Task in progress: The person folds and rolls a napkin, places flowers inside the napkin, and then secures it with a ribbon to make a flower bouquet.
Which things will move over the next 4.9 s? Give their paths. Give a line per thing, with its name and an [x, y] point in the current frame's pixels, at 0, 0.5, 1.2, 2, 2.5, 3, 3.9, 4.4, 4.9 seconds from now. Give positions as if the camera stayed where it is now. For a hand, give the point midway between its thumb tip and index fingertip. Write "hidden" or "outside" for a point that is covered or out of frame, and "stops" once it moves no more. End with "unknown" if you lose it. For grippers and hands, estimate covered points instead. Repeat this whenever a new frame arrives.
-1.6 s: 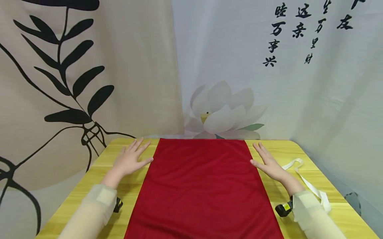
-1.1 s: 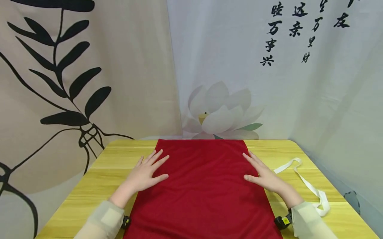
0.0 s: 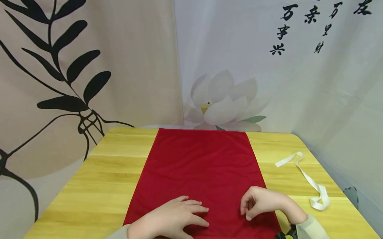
left hand: [198, 232] [195, 236] [195, 235] [196, 233] [197, 233] [197, 235] [183, 229] [188, 230] [189, 224]
right hand: [242, 217] [247, 229] [247, 234] [249, 223] [259, 207] [255, 198] [251, 190] [253, 181] [251, 174]

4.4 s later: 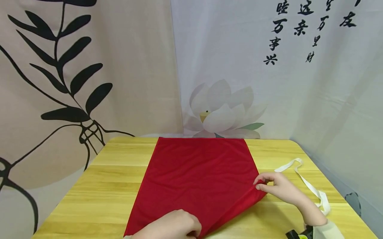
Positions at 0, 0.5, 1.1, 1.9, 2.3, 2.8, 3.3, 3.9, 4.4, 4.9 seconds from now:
left hand: [188, 238] [189, 231] [187, 228] [185, 218] [185, 212] [183, 207] [181, 201] [179, 197] [178, 195] [176, 191]
right hand: [252, 186] [250, 180] [249, 177] [246, 170] [244, 168] [242, 164] [239, 160] [236, 156] [232, 153] [231, 149]

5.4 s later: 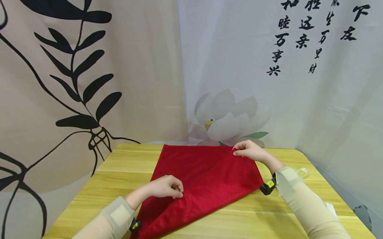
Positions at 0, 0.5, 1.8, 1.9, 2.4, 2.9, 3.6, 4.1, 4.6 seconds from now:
red cloth napkin: [199, 185] [197, 184] [193, 184] [192, 183] [191, 183] [190, 182] [190, 182] stops
left hand: [178, 196] [177, 196] [170, 196] [169, 195] [167, 195] [166, 195] [165, 195] [163, 194] [161, 194]
right hand: [230, 154] [225, 151] [213, 147] [212, 147] [209, 146] [206, 145] [202, 143] [199, 142] [194, 141]

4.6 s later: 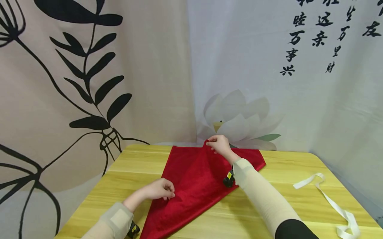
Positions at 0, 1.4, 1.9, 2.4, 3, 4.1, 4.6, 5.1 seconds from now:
red cloth napkin: [197, 183] [192, 182] [191, 181] [190, 181] [189, 180] [187, 180] stops
left hand: [170, 196] [163, 195] [160, 195] [158, 193] [156, 190] [154, 190] stops
right hand: [203, 142] [195, 143] [192, 144] [190, 143] [189, 142] [185, 144] [180, 146] [177, 147]

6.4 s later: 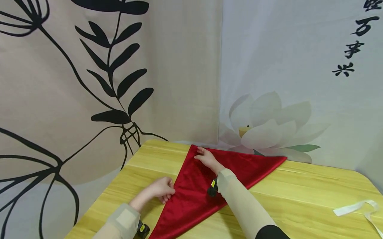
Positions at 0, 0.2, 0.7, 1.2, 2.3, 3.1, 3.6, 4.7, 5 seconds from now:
left hand: [170, 191] [169, 192] [170, 192] [169, 192] [170, 192] [178, 208] [172, 232] outside outside
right hand: [193, 151] [192, 152] [192, 151] [191, 150] [192, 152] [199, 190] [216, 202] [205, 211] outside

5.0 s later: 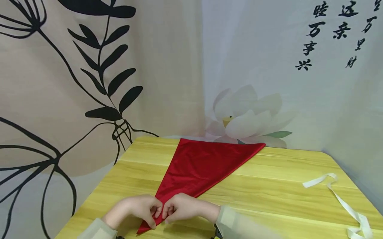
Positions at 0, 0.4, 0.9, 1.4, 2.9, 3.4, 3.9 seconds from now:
left hand: [152, 222] [150, 225] [144, 221] [145, 212] [161, 205] stops
right hand: [163, 220] [153, 226] [155, 223] [154, 222] [169, 205] [174, 208] [174, 207]

